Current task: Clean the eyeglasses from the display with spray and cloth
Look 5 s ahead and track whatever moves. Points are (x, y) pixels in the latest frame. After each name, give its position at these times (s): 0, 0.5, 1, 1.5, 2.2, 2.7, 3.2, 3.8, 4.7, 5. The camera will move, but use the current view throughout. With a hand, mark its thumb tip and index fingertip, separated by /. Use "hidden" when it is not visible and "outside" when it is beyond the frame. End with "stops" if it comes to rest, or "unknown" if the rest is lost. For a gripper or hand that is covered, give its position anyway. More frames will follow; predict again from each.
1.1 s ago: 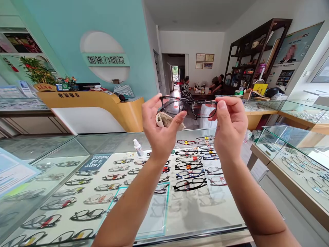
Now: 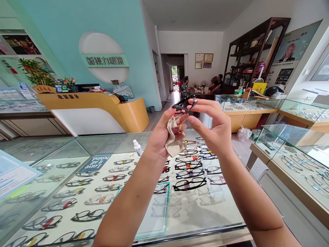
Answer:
black-framed eyeglasses with red tag: (184, 106) (189, 108) (208, 134) (222, 145) (214, 156) (213, 161) stops
beige cleaning cloth: (174, 139) (179, 145) (153, 124) (157, 125) (162, 127) (164, 127) (165, 129) (166, 128) (183, 137) (176, 150)
round dark-framed eyeglasses: hidden hidden hidden hidden hidden hidden hidden hidden (207, 133) (185, 133)
left hand: (178, 102)/(181, 114) (188, 106)/(191, 124) (139, 91)/(156, 106) (148, 93)/(158, 112) (156, 98)/(161, 115) (155, 100)/(166, 115) (163, 104)/(165, 119) (162, 101)/(166, 120) (193, 130)/(187, 137) (188, 143)/(184, 145)
right hand: (189, 117)/(187, 112) (191, 118)/(188, 119) (212, 141)/(215, 140) (221, 146)/(228, 146) (219, 158)/(215, 155) (222, 160)/(215, 160) (219, 161)/(215, 159) (215, 156)/(215, 162) (214, 135)/(204, 132) (191, 143)/(184, 136)

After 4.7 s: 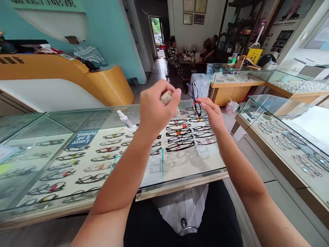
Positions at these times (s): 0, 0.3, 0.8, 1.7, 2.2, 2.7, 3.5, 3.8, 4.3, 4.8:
beige cleaning cloth: (169, 99) (163, 117) (159, 116) (152, 115) (172, 122) (174, 123) (135, 116) (135, 117) (145, 116) (152, 119)
round dark-framed eyeglasses: (195, 99) (172, 99) (173, 115) (171, 111) (181, 109) (187, 104) (201, 99) (199, 99) (197, 100) (196, 101)
small white spray bottle: (125, 119) (125, 119) (125, 119) (125, 119) (125, 119) (125, 119) (121, 114) (120, 115) (127, 105) (148, 105)
left hand: (178, 91)/(173, 100) (175, 109)/(172, 112) (173, 114)/(166, 121) (149, 102)/(151, 112) (175, 121)/(179, 115) (180, 120)/(182, 121) (127, 108)/(120, 112) (127, 109)/(121, 114) (135, 99)/(133, 102) (150, 99)/(151, 102)
right hand: (201, 100)/(191, 99) (178, 109)/(171, 102) (179, 117)/(170, 115) (178, 118)/(177, 118) (182, 109)/(184, 112) (187, 105)/(187, 107) (202, 98)/(201, 100) (201, 98)/(200, 100) (199, 100)/(198, 101) (197, 101)/(196, 102)

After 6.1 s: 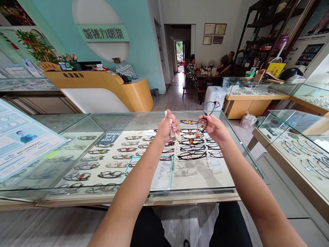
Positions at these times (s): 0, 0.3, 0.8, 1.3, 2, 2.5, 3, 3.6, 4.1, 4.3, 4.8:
beige cleaning cloth: (176, 135) hidden hidden hidden hidden hidden hidden hidden (174, 144) (170, 147) (182, 133)
round dark-framed eyeglasses: (206, 116) (192, 126) (185, 130) (187, 130) (198, 120) (200, 120) (200, 119) (203, 117) (201, 120) stops
small white spray bottle: (169, 122) (172, 126) (173, 127) (174, 127) (158, 118) (149, 120) (143, 121) (144, 123) (145, 125) stops
left hand: (168, 106)/(172, 122) (164, 108)/(176, 126) (180, 121)/(176, 129) (181, 121)/(178, 130) (162, 109)/(160, 116) unknown
right hand: (206, 117)/(205, 119) (191, 126)/(193, 129) (185, 131)/(187, 136) (188, 129)/(189, 134) (199, 119)/(198, 123) (201, 118)/(200, 121) (201, 118)/(200, 121) (204, 117)/(203, 119) (202, 119)/(200, 122) stops

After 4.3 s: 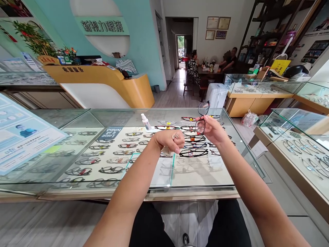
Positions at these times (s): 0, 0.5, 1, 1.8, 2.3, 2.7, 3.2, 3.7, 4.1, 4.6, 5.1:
beige cleaning cloth: (171, 144) (184, 130) (185, 130) (193, 125) (191, 121) (192, 123) (191, 125) (197, 130) (196, 133) (196, 131) (199, 133)
round dark-framed eyeglasses: (202, 117) (201, 117) (196, 124) (211, 113) (215, 111) (214, 112) (205, 115) (202, 115) (199, 117) stops
left hand: (181, 152)/(171, 141) (182, 113)/(186, 114) (183, 113)/(189, 110) (194, 122)/(197, 120) unknown
right hand: (204, 116)/(203, 120) (203, 117)/(202, 120) (198, 124)/(195, 125) (212, 113)/(211, 115) (217, 110)/(215, 113) (214, 110)/(213, 113) (205, 115)/(205, 120) (202, 117)/(201, 119) (201, 118)/(200, 122) (200, 120)/(200, 125) (202, 118)/(202, 122)

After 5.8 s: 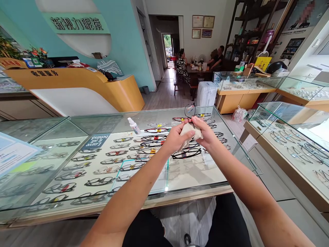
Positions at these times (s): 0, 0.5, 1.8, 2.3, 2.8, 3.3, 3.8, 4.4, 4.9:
beige cleaning cloth: (191, 133) (187, 134) (190, 136) (191, 136) (187, 135) (181, 126) (174, 125) (180, 124) (179, 124)
round dark-framed eyeglasses: (190, 119) (188, 119) (190, 120) (188, 119) (188, 119) (193, 116) (185, 128) (188, 126) (185, 133)
left hand: (197, 131)/(194, 126) (188, 123)/(188, 124) (190, 125)/(192, 130) (196, 134)/(194, 134) (189, 124)/(190, 129) (176, 116)/(183, 122) (167, 112)/(174, 119) (180, 118)/(182, 120) (185, 122)/(181, 123)
right hand: (192, 117)/(192, 122) (188, 120)/(190, 126) (191, 119)/(190, 123) (192, 117)/(188, 122) (189, 120)/(191, 126) (195, 116)/(194, 120) (184, 128)/(185, 133) (187, 124)/(187, 128) (182, 130)/(184, 134)

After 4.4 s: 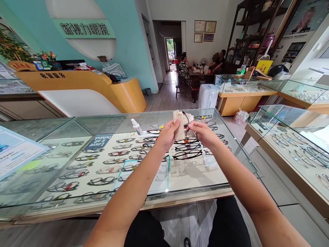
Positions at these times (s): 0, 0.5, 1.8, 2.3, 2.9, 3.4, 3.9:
beige cleaning cloth: (181, 125) (180, 125) (181, 127) (180, 126) (173, 122) (179, 130) (180, 133)
round dark-framed eyeglasses: (189, 128) (186, 134) (186, 128) (183, 137) (189, 122) (188, 123) (190, 126)
left hand: (182, 119)/(183, 121) (187, 123)/(183, 124) (183, 122)/(184, 124) (182, 120)/(180, 126) (167, 112)/(168, 114) (188, 129)/(182, 115) (190, 132)/(184, 115)
right hand: (188, 125)/(188, 130) (184, 131)/(185, 135) (186, 127)/(187, 132) (181, 134)/(179, 136) (191, 122)/(191, 128) (192, 121)/(194, 129) (192, 125)/(195, 134)

